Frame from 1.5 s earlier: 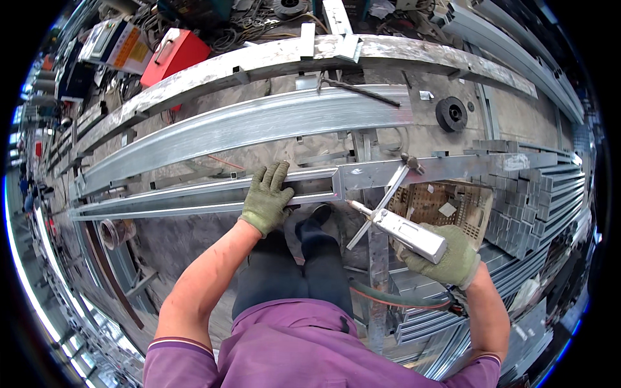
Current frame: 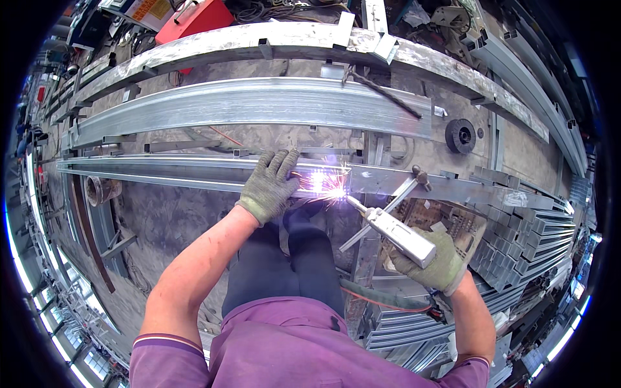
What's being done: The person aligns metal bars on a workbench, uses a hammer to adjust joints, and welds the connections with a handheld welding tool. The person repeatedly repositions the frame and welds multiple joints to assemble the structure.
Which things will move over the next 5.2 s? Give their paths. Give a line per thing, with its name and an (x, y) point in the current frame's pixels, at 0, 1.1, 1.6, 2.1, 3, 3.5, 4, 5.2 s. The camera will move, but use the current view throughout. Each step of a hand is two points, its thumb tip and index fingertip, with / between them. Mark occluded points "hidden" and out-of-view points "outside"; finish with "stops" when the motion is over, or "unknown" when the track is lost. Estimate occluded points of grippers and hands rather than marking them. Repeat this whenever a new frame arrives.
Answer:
handheld silver welding gun: (400, 236) (401, 241) (404, 237) (402, 251) (417, 291) (400, 287) (137, 152) (108, 120)
hammer with a metal handle: (393, 203) (393, 203) (393, 203) (393, 203) (392, 198) (307, 208) (132, 167) (57, 187)
left hand: (288, 200)/(291, 184) (293, 197)/(293, 182) (298, 198)/(298, 177) (290, 199)/(289, 182) (371, 234)/(359, 232) (279, 254)/(273, 251) (142, 212)/(152, 215) (69, 196)/(71, 200)
right hand: (397, 259)/(403, 245) (400, 264)/(404, 250) (404, 257)/(407, 244) (396, 271)/(404, 258) (400, 297)/(394, 298) (377, 280)/(374, 283) (143, 173)/(153, 177) (110, 131)/(118, 120)

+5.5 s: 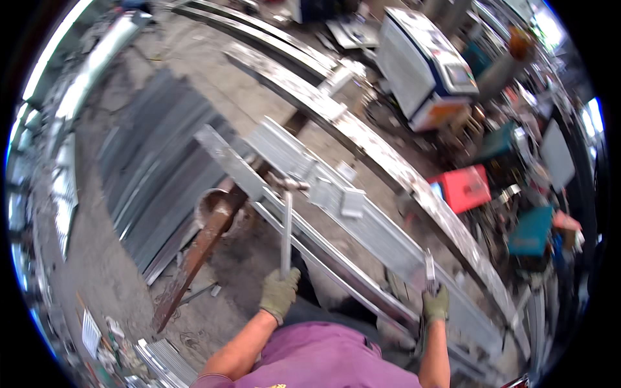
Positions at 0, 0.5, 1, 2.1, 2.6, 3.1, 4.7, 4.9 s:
hammer with a metal handle: (287, 223) (268, 212) (278, 205) (293, 177) (304, 179) (299, 174) stops
short metal channel piece: (353, 203) (353, 203) (353, 203) (368, 194) (330, 183) (269, 179) (243, 189) (242, 187)
left hand: (297, 271)/(297, 278) (264, 254)/(261, 261) (273, 249)/(268, 259) (317, 194)/(321, 201) (341, 213)/(340, 220) (271, 237)/(273, 234) (265, 212)/(260, 202) (259, 211)/(256, 202)
right hand: (423, 293)/(439, 283) (416, 300)/(425, 301) (404, 267)/(410, 263) (379, 205)/(376, 206) (358, 190)/(350, 196) (298, 178)/(297, 184) (291, 224)/(298, 206) (302, 241)/(304, 224)

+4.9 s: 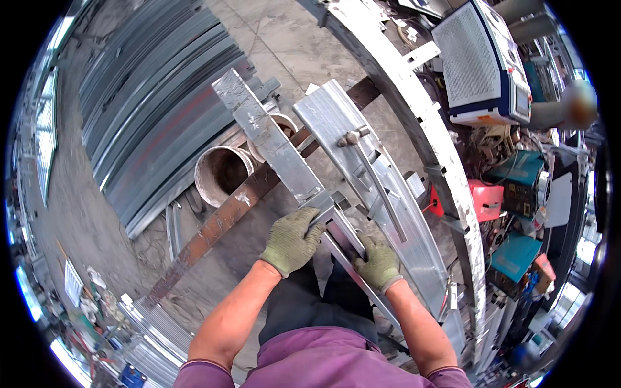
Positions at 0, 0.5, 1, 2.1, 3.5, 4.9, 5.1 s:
short metal channel piece: (319, 209) (333, 208) (331, 210) (331, 211) stops
left hand: (323, 227)/(318, 210) (322, 228)/(313, 208) (321, 225)/(312, 208) (317, 220)/(312, 207) (331, 220)/(328, 202) (332, 224)/(327, 200) (335, 225)/(323, 198)
right hand: (355, 257)/(359, 235) (350, 259)/(354, 236) (351, 261)/(355, 237) (353, 259)/(357, 236) (357, 251)/(359, 234) (355, 250)/(359, 231) (376, 234)/(388, 213)

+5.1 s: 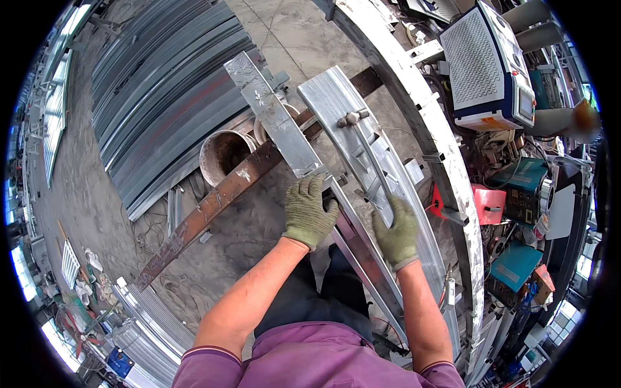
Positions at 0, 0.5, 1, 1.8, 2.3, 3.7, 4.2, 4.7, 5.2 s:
hammer with a metal handle: (372, 157) (382, 156) (371, 178) (378, 184) (370, 180) (377, 257) (379, 246) (373, 209) (407, 218)
left hand: (332, 204)/(322, 175) (348, 213)/(322, 175) (351, 210)/(320, 172) (346, 212)/(316, 171) (342, 212)/(315, 174) (328, 204)/(316, 176) stops
right hand: (373, 215)/(386, 196) (394, 198)/(401, 197) (384, 209)/(392, 218) (391, 204)/(403, 209) (384, 214)/(394, 214) (385, 277)/(394, 269) (391, 268)/(397, 260) (382, 237)/(389, 232) (406, 244)/(416, 239)

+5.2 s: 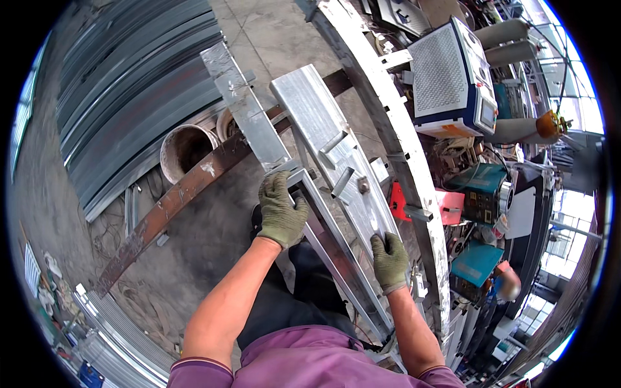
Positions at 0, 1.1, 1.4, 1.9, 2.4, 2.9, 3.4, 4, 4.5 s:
handheld silver welding gun: (419, 284) (419, 284) (419, 284) (407, 288) (408, 290) (377, 297) (338, 258) (330, 249) (328, 248)
hammer with a metal handle: (373, 213) (379, 225) stops
short metal channel piece: (294, 178) (286, 178) (276, 173) (259, 168) (255, 166) (292, 177) (299, 183) stops
left hand: (297, 199)/(288, 172) (292, 200)/(282, 172) (287, 194)/(277, 168) (267, 191)/(256, 163) (272, 189)/(257, 160) (298, 198)/(284, 171) (304, 204)/(290, 175) (307, 207)/(291, 177) (308, 209)/(291, 178)
right hand: (373, 239)/(383, 234) (320, 230)/(325, 212) (339, 237)/(353, 216) (402, 305)/(413, 301) (395, 301)/(398, 303) (351, 319)/(359, 305) (306, 275)/(322, 259) (299, 268)/(315, 253) (297, 265)/(314, 251)

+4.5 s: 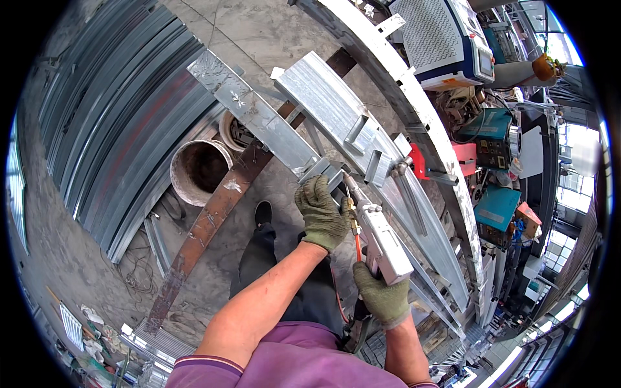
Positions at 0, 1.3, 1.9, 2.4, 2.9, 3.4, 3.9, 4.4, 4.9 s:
handheld silver welding gun: (381, 242) (377, 244) (376, 248) (375, 251) (374, 253) (418, 246) (467, 223) (418, 187) (398, 184)
left hand: (346, 201)/(324, 176) (347, 201)/(326, 173) (345, 201)/(324, 174) (344, 199)/(323, 173) (346, 200)/(325, 175) (340, 197)/(319, 172) (340, 194)/(307, 180) (340, 200)/(304, 199) (343, 203)/(309, 202)
right hand: (357, 266)/(368, 248) (352, 268)/(361, 255) (353, 269)/(359, 256) (352, 272)/(359, 259) (355, 277)/(362, 260) (397, 271)/(402, 254) (458, 253)/(454, 231) (433, 212)/(423, 196) (416, 208)/(403, 192)

